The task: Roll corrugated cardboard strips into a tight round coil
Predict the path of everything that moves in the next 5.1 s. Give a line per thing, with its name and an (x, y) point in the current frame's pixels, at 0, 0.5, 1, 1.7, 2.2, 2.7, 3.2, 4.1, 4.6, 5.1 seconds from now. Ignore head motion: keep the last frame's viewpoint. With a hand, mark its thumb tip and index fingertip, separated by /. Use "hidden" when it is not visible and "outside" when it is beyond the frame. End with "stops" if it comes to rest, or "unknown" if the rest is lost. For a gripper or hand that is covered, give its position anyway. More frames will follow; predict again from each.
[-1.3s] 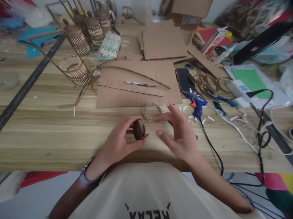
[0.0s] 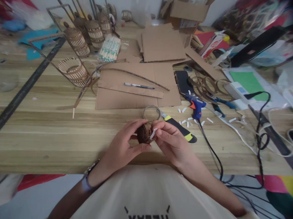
round corrugated cardboard coil: (144, 134) (144, 135) (145, 136) (144, 140) (143, 139) (143, 136) (140, 130) (141, 127) (139, 126) (138, 125)
small white tape piece: (153, 133) (151, 134) (152, 135) (151, 137) (150, 136) (149, 134) (144, 126) (145, 121) (143, 121) (142, 121)
left hand: (152, 144)/(148, 122) (154, 145)/(150, 123) (155, 146)/(151, 123) (155, 152)/(153, 128) (154, 149)/(149, 125) (151, 146)/(147, 122) (144, 134)/(143, 117) (144, 131)/(143, 115) (143, 130)/(142, 114) (139, 128)/(139, 113)
right hand: (156, 131)/(155, 131) (154, 131)/(154, 132) (154, 133)/(154, 131) (147, 142)/(148, 118) (148, 139)/(146, 134) (156, 131)/(154, 127) (151, 134)/(146, 136) (151, 127)/(147, 132) (149, 127)/(145, 131) (149, 128)/(144, 131)

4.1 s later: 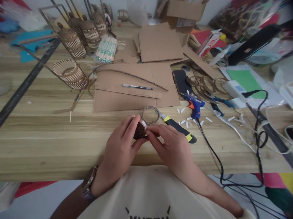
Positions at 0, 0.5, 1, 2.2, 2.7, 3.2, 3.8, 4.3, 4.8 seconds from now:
round corrugated cardboard coil: (140, 130) (138, 129) (137, 128) (139, 133) (136, 130) (134, 132) (131, 141) (132, 145) (133, 146)
small white tape piece: (143, 124) (142, 124) (141, 123) (189, 120) (173, 131) stops
left hand: (143, 133)/(141, 117) (142, 133)/(140, 116) (137, 131)/(137, 116) (142, 137)/(141, 122) (143, 136)/(137, 118) (135, 131)/(129, 121) (136, 134)/(137, 132) (135, 138)/(137, 136) (135, 140)/(138, 139)
right hand: (150, 130)/(146, 135) (148, 129)/(144, 133) (148, 131)/(143, 134) (191, 118)/(193, 117) (185, 117)/(179, 114) (146, 139)/(143, 143) (141, 142)/(143, 143) (149, 148)/(151, 140) (149, 143)/(151, 142)

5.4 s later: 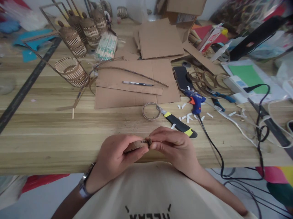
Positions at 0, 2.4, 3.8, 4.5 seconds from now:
round corrugated cardboard coil: (136, 146) (116, 122) (147, 140) (132, 134)
long cardboard strip with blue print: (90, 74) (125, 54) (243, 106) (204, 117)
left hand: (145, 143)/(144, 142) (116, 132)/(121, 112) (153, 157)/(160, 134) (134, 141)/(142, 128)
right hand: (148, 146)/(146, 145) (141, 123)/(139, 117) (180, 121)/(171, 122) (236, 122)/(213, 122)

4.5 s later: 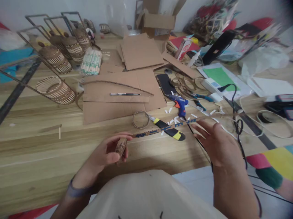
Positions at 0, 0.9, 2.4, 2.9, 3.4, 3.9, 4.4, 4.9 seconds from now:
round corrugated cardboard coil: (121, 149) (125, 145) (124, 158) (130, 145) (129, 152) (127, 162) (128, 151) (125, 160)
long cardboard strip with blue print: (183, 123) (144, 145) (171, 140) (165, 131) (153, 129) (143, 132) (150, 129) (144, 130)
left hand: (123, 157)/(131, 140) (124, 147)/(133, 132) (131, 161)/(138, 140) (135, 157)/(130, 127) (140, 165)/(134, 130) (125, 182)/(136, 134) (141, 166)/(131, 128) (127, 184)/(133, 134)
right hand: (213, 122)/(196, 124) (153, 150)/(148, 141) (138, 158)/(128, 153) (143, 149)/(135, 147) (143, 156)/(134, 153) unknown

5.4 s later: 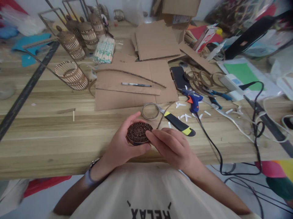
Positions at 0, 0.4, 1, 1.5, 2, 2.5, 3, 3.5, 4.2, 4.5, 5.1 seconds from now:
round corrugated cardboard coil: (140, 133) (139, 146) (142, 144) (141, 139) (135, 135) (139, 145) (142, 143) (145, 145) (146, 152) (144, 148) (143, 142)
thin roll of double-sided tape: (150, 111) (150, 111) (150, 111) (150, 111) (149, 112) (144, 119) (141, 116) (142, 117) (143, 121) (143, 120) (149, 117)
long cardboard strip with blue print: (163, 114) (156, 116) (166, 111) (153, 104) (154, 98) (178, 124) (196, 127) (214, 135) (229, 148) (215, 137) (225, 134)
left hand: (152, 147)/(141, 114) (141, 167)/(148, 121) (153, 159)/(151, 133) (148, 150)/(148, 128) (140, 146)/(142, 125) (139, 159)/(150, 135) (142, 151)/(149, 130) (145, 152)/(152, 131) (150, 163)/(157, 137) (146, 160)/(154, 135) (146, 150)/(151, 135)
right hand: (153, 139)/(145, 134) (153, 139)/(148, 138) (155, 153)/(146, 152) (157, 144)/(147, 141) (154, 118)/(151, 118) (159, 115)/(152, 115) (160, 125)/(159, 125) (161, 122)/(155, 121) (158, 125)/(156, 129) (165, 119)/(163, 111) (163, 122)/(160, 118)

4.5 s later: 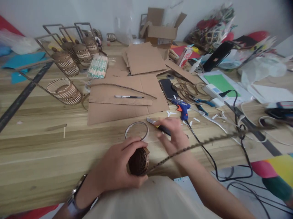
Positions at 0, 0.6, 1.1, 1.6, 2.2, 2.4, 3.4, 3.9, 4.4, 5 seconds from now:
round corrugated cardboard coil: (139, 161) (137, 155) (139, 152) (140, 153) (140, 152) (140, 156) (141, 155) (141, 154) (142, 156) (143, 156)
thin roll of double-sided tape: (136, 131) (142, 128) stops
long cardboard strip with blue print: (201, 144) (209, 141) (210, 144) (208, 151) (211, 176) (210, 188) (193, 192) (188, 196) (188, 195) (184, 199)
small white tape piece: hidden (157, 129) (149, 142) (147, 144) (146, 144) (145, 147) (145, 148) (145, 148) (146, 151) (147, 152)
left hand: (141, 174)/(147, 147) (140, 163)/(144, 147) (143, 158)/(147, 143) (144, 159)/(146, 144) (139, 158)/(139, 152) (139, 159)/(139, 157) (144, 159)/(145, 141) (143, 158)/(145, 141) (144, 160)/(146, 142) (144, 161)/(147, 143)
right hand: (156, 129)/(153, 122) (154, 134)/(152, 130) (148, 142)/(147, 145) (146, 143)/(147, 145) (145, 146)/(147, 144) (144, 150)/(146, 137) (150, 158)/(149, 139) (150, 150)/(148, 156) (152, 151)/(148, 156) (152, 152)/(148, 158)

